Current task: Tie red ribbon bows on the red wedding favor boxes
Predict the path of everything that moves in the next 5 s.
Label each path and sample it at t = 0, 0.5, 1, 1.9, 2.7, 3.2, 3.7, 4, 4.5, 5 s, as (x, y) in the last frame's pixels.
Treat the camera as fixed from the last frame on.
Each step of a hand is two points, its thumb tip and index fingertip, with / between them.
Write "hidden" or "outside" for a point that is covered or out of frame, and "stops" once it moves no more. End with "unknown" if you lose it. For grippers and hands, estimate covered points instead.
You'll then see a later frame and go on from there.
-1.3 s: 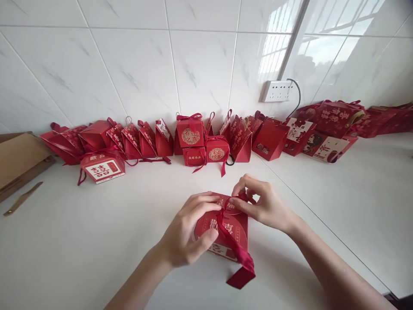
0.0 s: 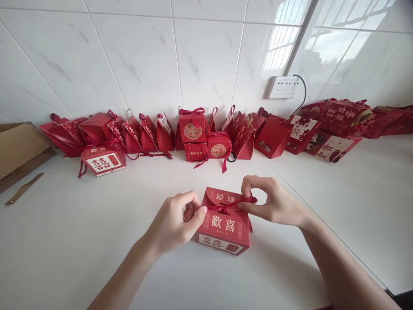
red favor box with gold characters: (224, 222) (224, 223) (221, 227) (219, 228) (222, 230) stops
red satin ribbon: (224, 208) (224, 209) (220, 214) (219, 216) stops
left hand: (204, 206)/(194, 218) (202, 202)/(188, 219) (201, 212)/(187, 224) (197, 216)/(185, 224) (199, 236)/(195, 241) (201, 233)/(195, 241) (200, 234)/(194, 240) (198, 234)/(192, 241) (190, 237)/(196, 249) (197, 230)/(192, 247)
right hand: (241, 203)/(252, 202) (253, 234)/(259, 230) (247, 201)/(260, 223) (254, 237)/(263, 232) (248, 235)/(246, 234) (241, 235)/(246, 239) (243, 239)/(245, 236) (255, 243)/(256, 242) (250, 220)/(255, 235) (247, 218)/(257, 231)

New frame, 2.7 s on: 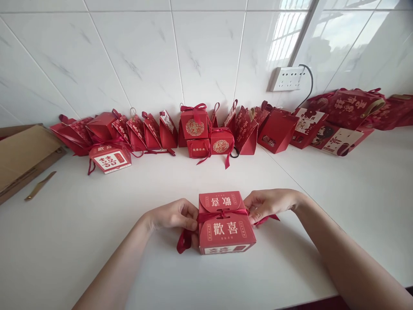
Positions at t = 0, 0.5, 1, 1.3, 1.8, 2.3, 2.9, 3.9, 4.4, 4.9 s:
left hand: (202, 229)/(198, 233) (204, 226)/(199, 234) (203, 227)/(198, 233) (201, 227)/(196, 233) (193, 230)/(199, 241) (200, 223)/(196, 239) (198, 225)/(198, 240) (202, 226)/(200, 240) (203, 225)/(198, 244) (199, 223)/(195, 239)
right hand: (250, 228)/(249, 228) (243, 228)/(249, 232) (245, 232)/(247, 230) (257, 236)/(258, 235) (251, 214)/(257, 229) (249, 212)/(259, 224) (247, 215)/(255, 224) stops

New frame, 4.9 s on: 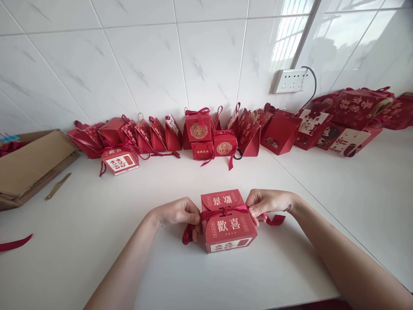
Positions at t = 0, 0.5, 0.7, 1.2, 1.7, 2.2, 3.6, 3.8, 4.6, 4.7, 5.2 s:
red favor box with gold characters: (227, 222) (227, 222) (227, 222) (227, 222) (227, 222) (228, 223) (226, 258) (226, 259) (225, 255) (226, 257) (223, 267)
red satin ribbon: (225, 211) (225, 211) (224, 211) (224, 211) (224, 211) (225, 212) (223, 237) (220, 236) (221, 231) (221, 231) (212, 236)
left hand: (203, 221)/(199, 236) (206, 222)/(201, 238) (205, 223)/(200, 238) (205, 222)/(201, 238) (203, 222)/(199, 238) (198, 220)/(189, 240) (198, 238)/(186, 260) (201, 233)/(192, 251) (209, 246)/(203, 249) (211, 249)/(204, 256) (202, 232)/(210, 223)
right hand: (249, 215)/(257, 225) (249, 215)/(259, 227) (249, 215)/(260, 227) (249, 216)/(261, 228) (250, 215)/(261, 227) (258, 209)/(267, 225) (242, 230)/(250, 239) (229, 232)/(233, 243) (230, 227)/(228, 239) (229, 226)/(228, 240) (219, 235)/(218, 248)

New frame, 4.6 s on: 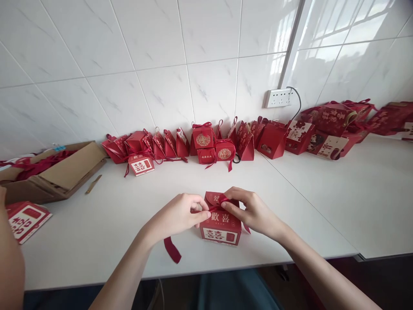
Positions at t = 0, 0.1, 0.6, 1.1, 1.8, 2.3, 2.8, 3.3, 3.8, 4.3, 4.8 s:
red favor box with gold characters: (221, 220) (221, 220) (219, 226) (220, 225) (219, 225) (218, 225) (218, 226) (218, 223) (220, 225) (226, 226) (227, 227)
red satin ribbon: (218, 205) (218, 205) (212, 208) (219, 202) (222, 197) (218, 197) (223, 201) (222, 194) (224, 187) (230, 196) (223, 201)
left hand: (210, 213)/(206, 218) (211, 214)/(207, 222) (205, 205)/(211, 201) (219, 203)/(219, 209) (222, 199)/(222, 201) (212, 199)/(210, 201) (219, 202)/(222, 195) (224, 197)/(220, 201) (227, 195)/(219, 201) (232, 201)/(227, 204) (225, 192)/(224, 188)
right hand: (224, 202)/(223, 211) (223, 200)/(223, 211) (216, 205)/(216, 214) (224, 194)/(225, 210) (228, 187)/(224, 189) (225, 197)/(223, 203) (242, 190)/(237, 199) (235, 190)/(231, 194) (238, 170)/(233, 179) (240, 174)/(236, 180) (230, 198)/(227, 201)

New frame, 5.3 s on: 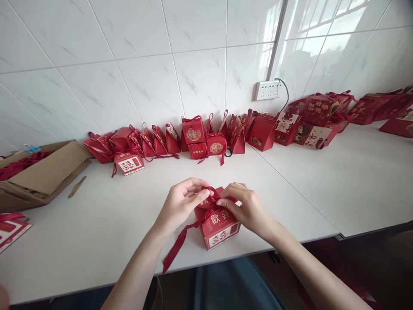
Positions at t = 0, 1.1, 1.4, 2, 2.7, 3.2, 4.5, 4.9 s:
red favor box with gold characters: (218, 220) (214, 219) (216, 219) (215, 218) (215, 218) (214, 220) (214, 189) (214, 189)
red satin ribbon: (211, 198) (208, 200) (205, 202) (202, 205) (204, 200) (203, 202) (211, 174) (212, 176)
left hand: (211, 191)/(210, 188) (202, 218)/(195, 227) (204, 211)/(200, 218) (193, 225)/(194, 228) (208, 188)/(209, 190) (200, 194)/(199, 195) (209, 174)/(211, 180) (209, 176)/(210, 177)
right hand: (217, 198)/(217, 203) (214, 201)/(210, 203) (212, 203)/(208, 204) (212, 203)/(206, 205) (213, 203)/(207, 209) (214, 202)/(207, 206) (216, 175)/(214, 179) (218, 175)/(216, 178)

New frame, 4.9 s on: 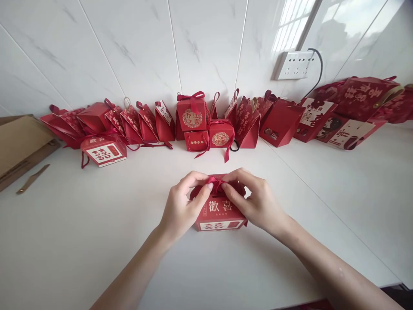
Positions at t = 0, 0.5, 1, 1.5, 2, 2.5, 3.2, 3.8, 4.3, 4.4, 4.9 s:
red satin ribbon: (216, 184) (217, 185) (218, 187) (219, 189) (215, 189) (217, 190) (215, 191) (216, 193) stops
left hand: (211, 184)/(212, 186) (212, 183)/(212, 185) (218, 185)/(211, 188) (215, 182)/(209, 188) (213, 182)/(209, 190) (209, 188)/(205, 195) (205, 186)/(195, 198) (203, 194)/(196, 203) (204, 199)/(196, 206) (206, 201)/(199, 207) (205, 204)/(196, 209)
right hand: (226, 184)/(221, 188) (227, 183)/(222, 188) (226, 183)/(222, 189) (232, 188)/(225, 189) (225, 195)/(222, 195) (233, 184)/(227, 192) (239, 185)/(231, 195) (242, 186)/(236, 197) (243, 182)/(240, 190) (235, 177)/(234, 185) (213, 182)/(217, 185)

